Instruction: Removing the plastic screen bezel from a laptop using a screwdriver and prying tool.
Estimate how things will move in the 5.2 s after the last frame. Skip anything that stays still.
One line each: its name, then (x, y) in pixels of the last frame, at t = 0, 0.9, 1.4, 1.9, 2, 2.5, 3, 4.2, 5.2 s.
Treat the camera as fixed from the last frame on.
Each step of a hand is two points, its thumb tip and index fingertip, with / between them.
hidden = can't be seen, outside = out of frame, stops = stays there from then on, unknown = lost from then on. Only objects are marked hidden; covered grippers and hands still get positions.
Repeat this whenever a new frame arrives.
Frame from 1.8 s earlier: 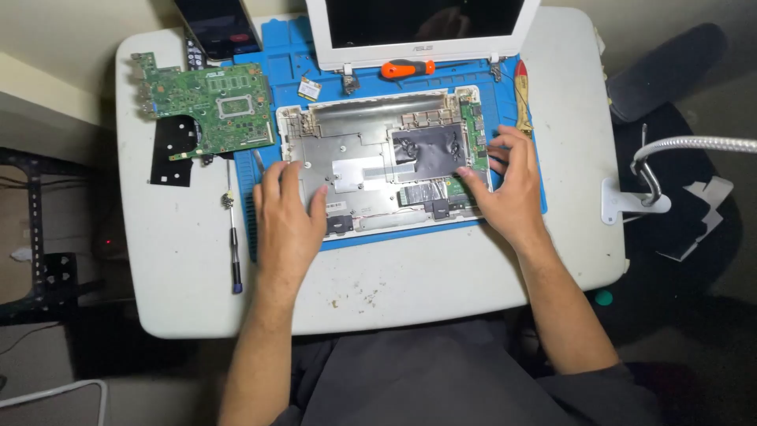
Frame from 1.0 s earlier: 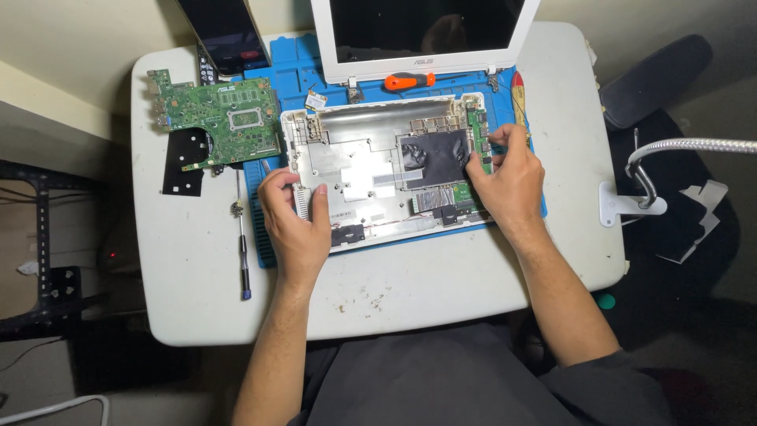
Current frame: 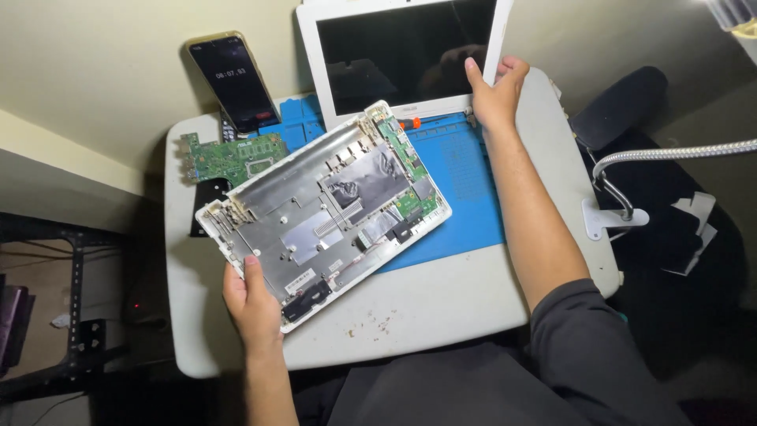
white laptop bottom case with metal interior: (328, 214) (332, 231) (233, 215) (181, 38) (256, 35) (402, 46) (404, 48) (400, 86) (400, 86)
laptop screen with white bezel: (406, 53) (408, 50) (414, 93) (420, 185) (430, 196) (451, 214) (447, 215) (391, 201) (408, 238)
left hand: (247, 258)/(249, 238) (242, 269)/(245, 250) (151, 293)/(138, 255) (119, 117)/(80, 104) (171, 87)/(141, 82) (320, 56)/(321, 37) (326, 60)/(330, 56) (306, 210)/(291, 185) (453, 288)/(459, 280)
right hand: (473, 62)/(504, 60) (499, 48)/(487, 51) (503, 88)/(487, 84) (511, 169)/(502, 148) (519, 182)/(514, 159) (535, 207)/(527, 190) (534, 206)/(527, 192) (478, 169)/(477, 151) (317, 234)/(304, 236)

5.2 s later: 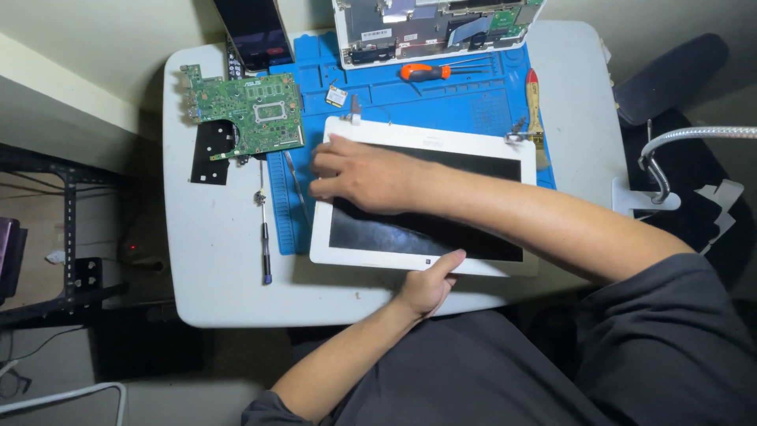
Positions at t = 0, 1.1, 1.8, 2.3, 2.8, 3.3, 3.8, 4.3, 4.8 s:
laptop screen with white bezel: (426, 201) (423, 169) (415, 160) stops
flat metal prying tool: (298, 189) (298, 189) (298, 189) (293, 191) (296, 191) (323, 205) (393, 140) (408, 144) (421, 144)
left hand: (465, 257)/(471, 250) (471, 239)/(476, 223) (342, 235)/(339, 233) (316, 213)/(305, 202) (296, 213)/(294, 198) (323, 234)/(329, 210) (405, 154)/(406, 152) (416, 150)/(415, 149) (429, 157)/(426, 154)
right hand: (329, 189)/(314, 190) (379, 237)/(336, 196) (360, 235)/(333, 201) (358, 232)/(332, 197) (356, 234)/(347, 195) (426, 224)/(429, 208) (439, 216)/(443, 210) (440, 219)/(441, 208) (446, 216)/(446, 203)

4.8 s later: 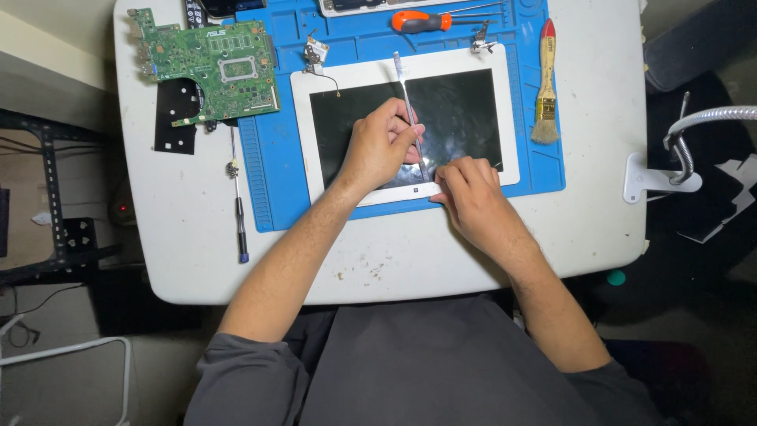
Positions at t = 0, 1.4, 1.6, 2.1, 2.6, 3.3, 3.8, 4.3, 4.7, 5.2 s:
flat metal prying tool: (410, 116) (411, 113) (398, 117) (396, 125) (390, 115) (416, 125) (433, 128) (389, 103) (358, 118) (364, 124)
left hand: (421, 130)/(417, 126) (418, 129)/(420, 120) (405, 132)/(408, 121) (403, 147)/(405, 138) (401, 129)/(399, 124) (429, 142)/(424, 135) (444, 144)/(441, 137) (398, 116)/(397, 105) (365, 131)/(366, 121) (370, 137)/(371, 128)
right hand: (438, 197)/(438, 183) (437, 194)/(434, 182) (441, 195)/(436, 179) (444, 196)/(438, 179) (447, 195)/(439, 181) (454, 192)/(455, 180) (453, 191)/(454, 175) (428, 210)/(450, 177) (387, 212)/(408, 186) (389, 206)/(408, 185)

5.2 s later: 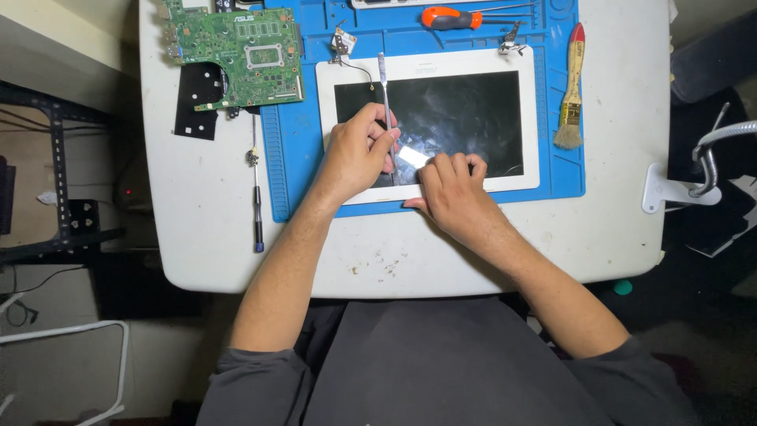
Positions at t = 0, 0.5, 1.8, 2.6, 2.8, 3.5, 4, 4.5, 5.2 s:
flat metal prying tool: (388, 118) (403, 124) (382, 131) (386, 138) (386, 141) (260, 156) (256, 180) (294, 163) (300, 186)
left hand: (395, 133)/(396, 123) (407, 145)/(411, 128) (379, 157)/(385, 141) (379, 157)/(379, 164) (376, 163)/(378, 168) (276, 155)/(268, 152) (239, 180)/(231, 161) (294, 165)/(279, 164) (300, 188)/(300, 181)
right hand: (407, 203)/(427, 183) (406, 206)/(428, 186) (408, 205)/(424, 193) (409, 204)/(425, 194) (408, 205)/(425, 194) (332, 215)/(355, 188) (349, 196)/(357, 171) (353, 213)/(370, 192) (336, 194)/(358, 194)

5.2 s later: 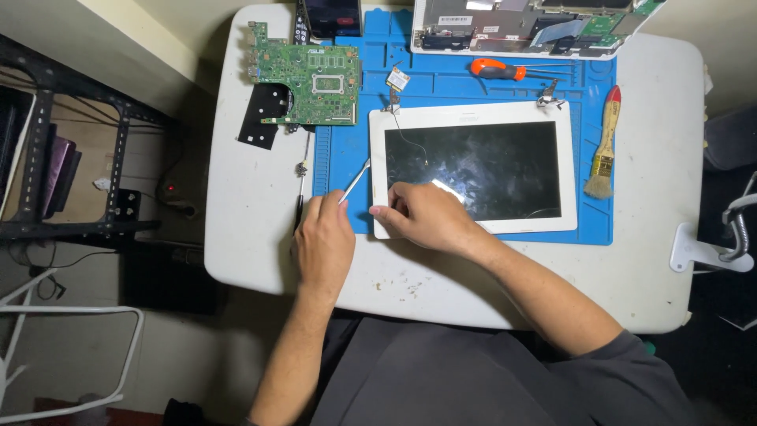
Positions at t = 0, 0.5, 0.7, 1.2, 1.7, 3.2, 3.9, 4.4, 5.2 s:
flat metal prying tool: (342, 199) (345, 179) (344, 175) (342, 165) (325, 183) (462, 224) (458, 223) stops
left hand: (342, 200)/(342, 194) (347, 183)/(351, 166) (346, 178)/(352, 162) (345, 164)/(354, 147) (320, 190)/(328, 177) (467, 230)/(447, 232) (468, 229)/(443, 231) (469, 228)/(444, 231) (458, 229)/(440, 230)
right hand: (376, 210)/(394, 212) (381, 202)/(387, 208) (380, 201)/(387, 207) (384, 197)/(387, 205) (397, 229)/(405, 217) (527, 229)/(588, 195) (539, 230)/(585, 197) (547, 230)/(585, 195) (560, 219)/(593, 197)

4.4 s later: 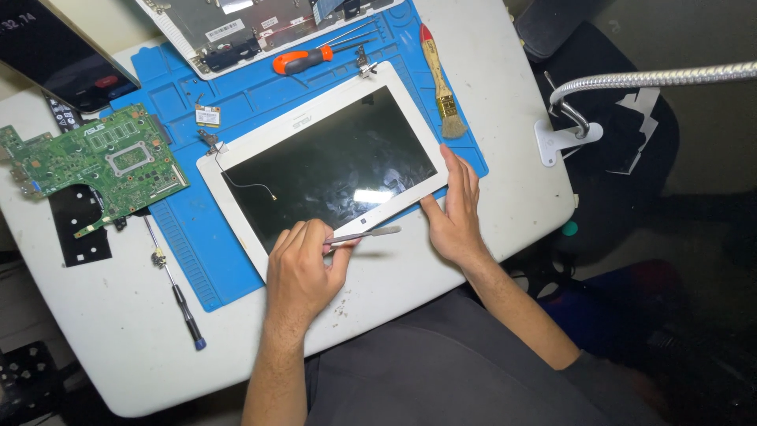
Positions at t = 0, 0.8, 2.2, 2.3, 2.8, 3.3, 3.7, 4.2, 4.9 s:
laptop screen with white bezel: (328, 170) (326, 178) (326, 182) (325, 181) (326, 184) (324, 191) (318, 193) (322, 190) (326, 189)
flat metal prying tool: (341, 238) (336, 244) (307, 264) (307, 265) (306, 262) (325, 261) (279, 254) (208, 223) (229, 212)
left hand: (353, 237)/(331, 254) (341, 246)/(324, 257) (333, 255)/(308, 270) (334, 254)/(307, 270) (332, 258)/(310, 267) (330, 261)/(311, 263) (322, 256)/(290, 255) (204, 250)/(210, 221) (234, 230)/(232, 201)
right hand: (428, 196)/(443, 148) (432, 182)/(448, 149) (406, 124)/(393, 75) (405, 119)/(389, 75) (403, 108)/(387, 78) (399, 101)/(391, 66) (321, 157)/(312, 134) (315, 284)/(295, 233) (305, 275)/(321, 246)

